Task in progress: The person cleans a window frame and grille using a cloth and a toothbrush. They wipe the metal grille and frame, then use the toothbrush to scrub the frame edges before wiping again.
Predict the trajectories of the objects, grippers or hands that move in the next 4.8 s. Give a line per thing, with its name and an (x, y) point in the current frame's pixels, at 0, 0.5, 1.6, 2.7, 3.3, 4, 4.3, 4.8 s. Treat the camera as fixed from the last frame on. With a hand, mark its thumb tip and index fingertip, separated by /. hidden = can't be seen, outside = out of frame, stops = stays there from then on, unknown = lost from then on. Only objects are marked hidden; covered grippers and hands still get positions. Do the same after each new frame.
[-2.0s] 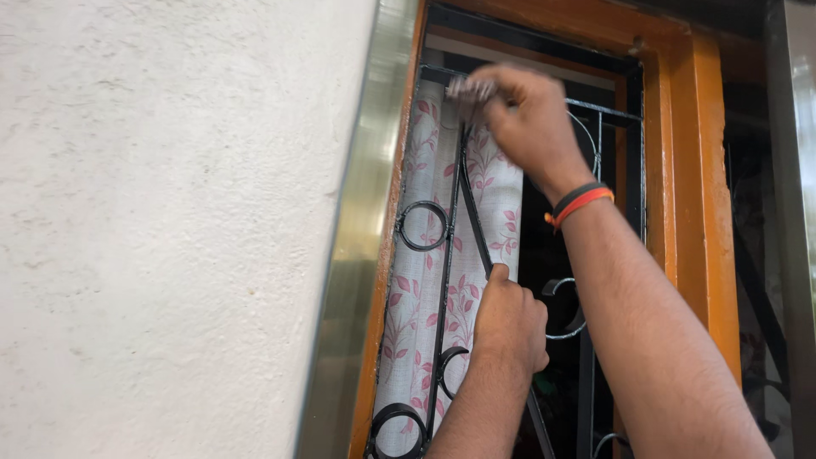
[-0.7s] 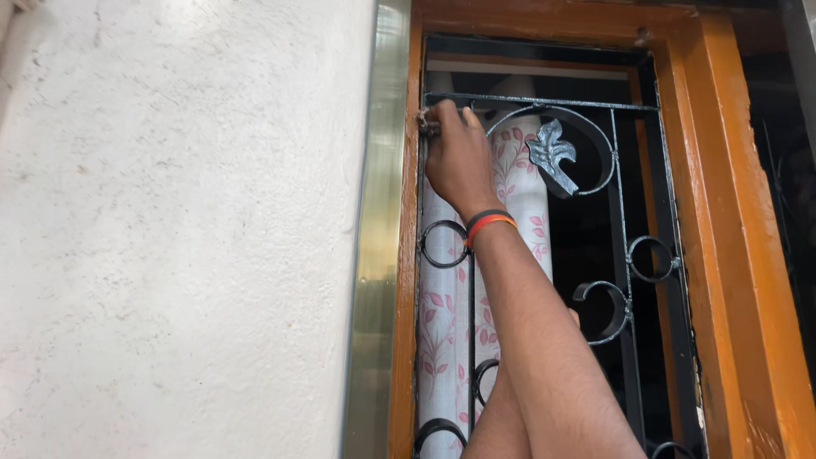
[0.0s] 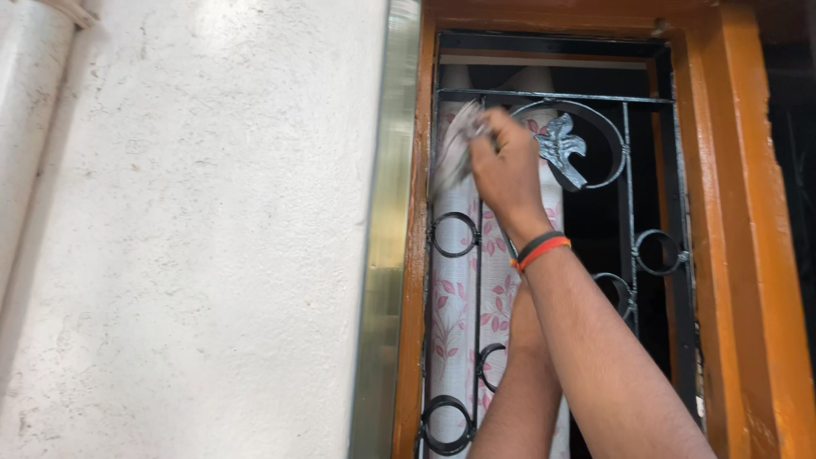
small gray cloth: (459, 140) (428, 115) (426, 419) (370, 355) (339, 333) (339, 332) (340, 330) (346, 339)
left hand: (578, 342)/(557, 335) (568, 345)/(547, 338) outside/(360, 399) (358, 308)/(325, 321) (348, 306)/(309, 312) (352, 306)/(311, 322) (353, 305)/(313, 318) (359, 306)/(321, 325)
right hand: (477, 134)/(466, 138) (434, 136)/(427, 111) (420, 422)/(425, 412) outside outside outside outside outside

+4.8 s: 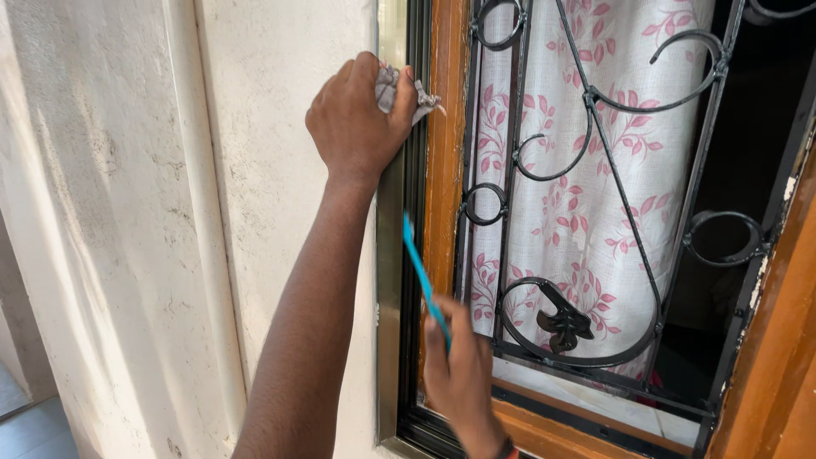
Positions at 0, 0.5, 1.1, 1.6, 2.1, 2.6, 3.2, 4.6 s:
small gray cloth: (398, 93) (398, 96) hidden hidden hidden hidden hidden (426, 117)
turquoise toothbrush: (427, 287) (438, 240) (445, 133) (451, 110) (436, 113) (454, 83) outside outside
left hand: (405, 69)/(380, 83) (377, 55)/(380, 84) (553, 404)/(552, 394) (595, 400)/(579, 390) (650, 403)/(621, 391) (615, 297)/(588, 286) (626, 317)/(668, 287) (431, 119)/(406, 86)
right hand: (433, 321)/(433, 308) (444, 268)/(448, 251) (455, 169)/(460, 147) (459, 146)/(464, 124) (449, 160)/(450, 131) (476, 137)/(473, 92) (489, 36)/(488, 4) (448, 32)/outside

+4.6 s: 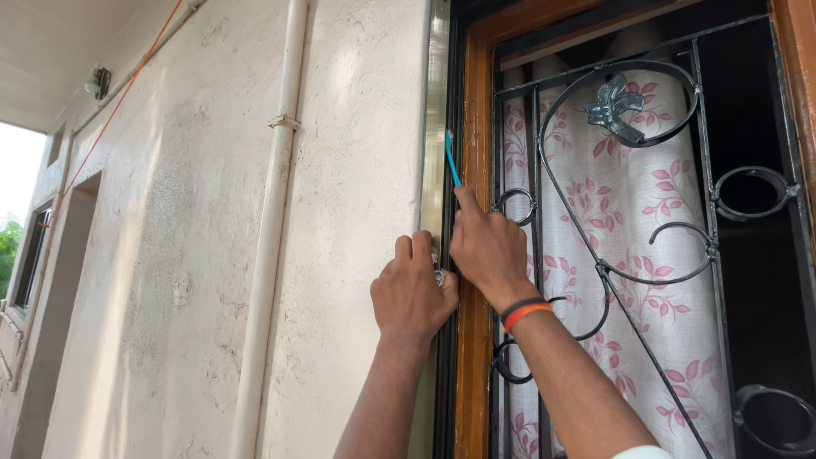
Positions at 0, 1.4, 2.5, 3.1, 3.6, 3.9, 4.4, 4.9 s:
turquoise toothbrush: (455, 175) (457, 113) (465, 355) outside outside outside outside outside
left hand: (443, 276)/(423, 249) (437, 266)/(426, 246) (437, 299)/(437, 266) (446, 283)/(426, 263) (426, 290)/(410, 266) (425, 300)/(412, 270) (424, 294)/(413, 270) (438, 292)/(421, 273)
right hand: (458, 214)/(458, 187) (463, 155)/(464, 127) (479, 429)/(472, 372) outside outside outside outside outside

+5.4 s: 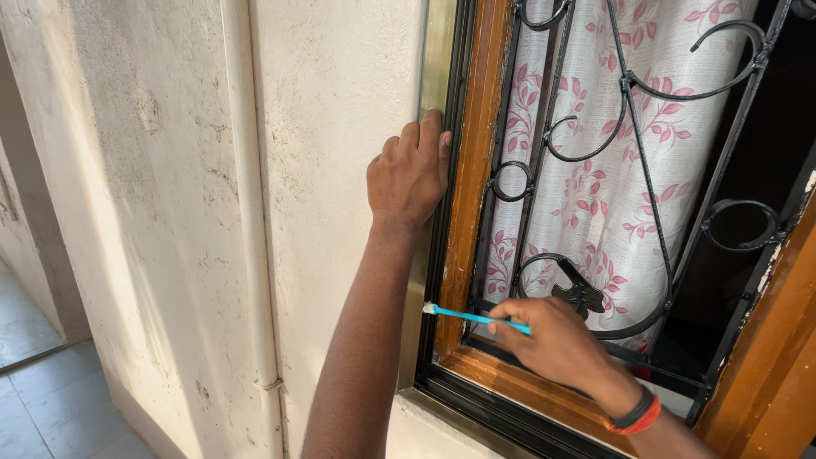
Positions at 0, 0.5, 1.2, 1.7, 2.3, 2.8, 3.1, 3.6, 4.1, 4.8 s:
turquoise toothbrush: (478, 319) (480, 277) (452, 192) (451, 188) (456, 174) (471, 64) (466, 6) outside outside (463, 94)
left hand: (444, 134)/(428, 114) (429, 141)/(432, 109) (436, 137)/(435, 112) (436, 143)/(436, 114) (439, 141)/(438, 113) (444, 129)/(444, 104) (454, 93)/(447, 87) (450, 86)/(444, 76) (444, 88)/(440, 77) (435, 87)/(435, 69)
right hand: (495, 331)/(492, 325) (494, 301)/(491, 287) (446, 228)/(449, 215) (444, 227)/(448, 214) (450, 213)/(450, 198) (465, 105)/(469, 85) (460, 52)/(467, 20) outside outside (468, 133)/(468, 109)

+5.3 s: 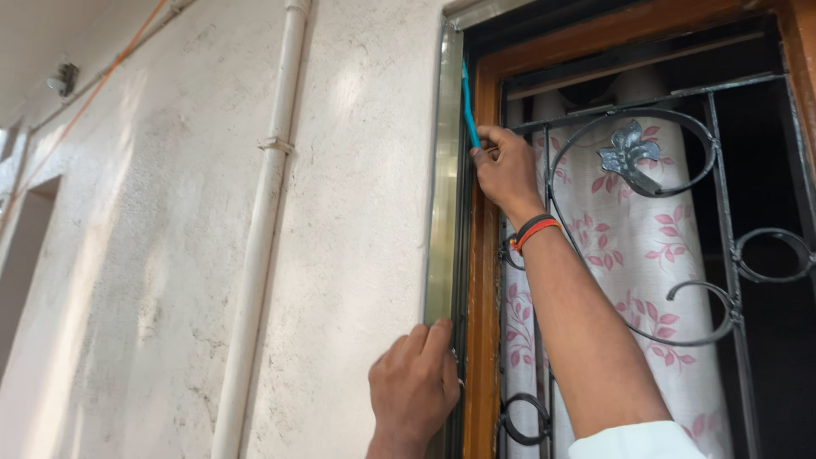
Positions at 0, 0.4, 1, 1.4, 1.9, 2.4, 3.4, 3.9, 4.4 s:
turquoise toothbrush: (471, 122) (464, 125) (477, 314) outside outside outside outside outside outside
left hand: (440, 351)/(441, 325) (437, 356)/(441, 327) (445, 363)/(455, 310) (445, 373)/(462, 317) (439, 379)/(454, 328) (428, 383)/(446, 329) (456, 400)/(441, 336) stops
right hand: (474, 152)/(473, 135) (467, 155)/(464, 140) (482, 355)/(477, 328) outside outside outside outside outside outside

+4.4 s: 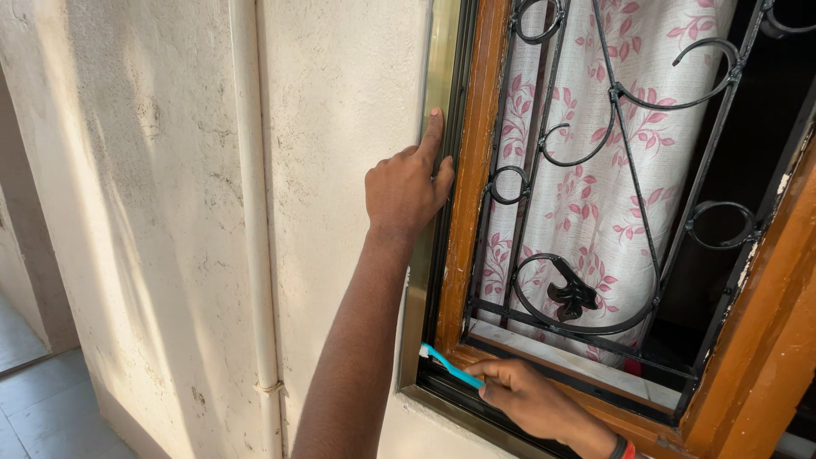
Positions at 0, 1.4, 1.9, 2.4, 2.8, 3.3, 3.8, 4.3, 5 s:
small gray cloth: hidden hidden hidden (442, 188) (445, 171) (448, 150) (451, 128) (448, 130) (444, 126)
turquoise toothbrush: (458, 371) (461, 283) (449, 297) (458, 240) (461, 172) (473, 44) (483, 46) outside outside
left hand: (448, 161)/(433, 111) (439, 160)/(438, 116) (439, 161)/(441, 119) (430, 161)/(443, 126) (448, 106)/(447, 98) (459, 91)/(453, 59) (474, 107)/(451, 63) (452, 121)/(443, 65) (454, 117)/(446, 58)
right hand: (479, 395)/(463, 382) (472, 311)/(465, 292) (449, 314)/(446, 283) (453, 267)/(454, 250) (459, 194)/(457, 177) (468, 69)/(467, 44) (478, 67)/(471, 38) outside outside

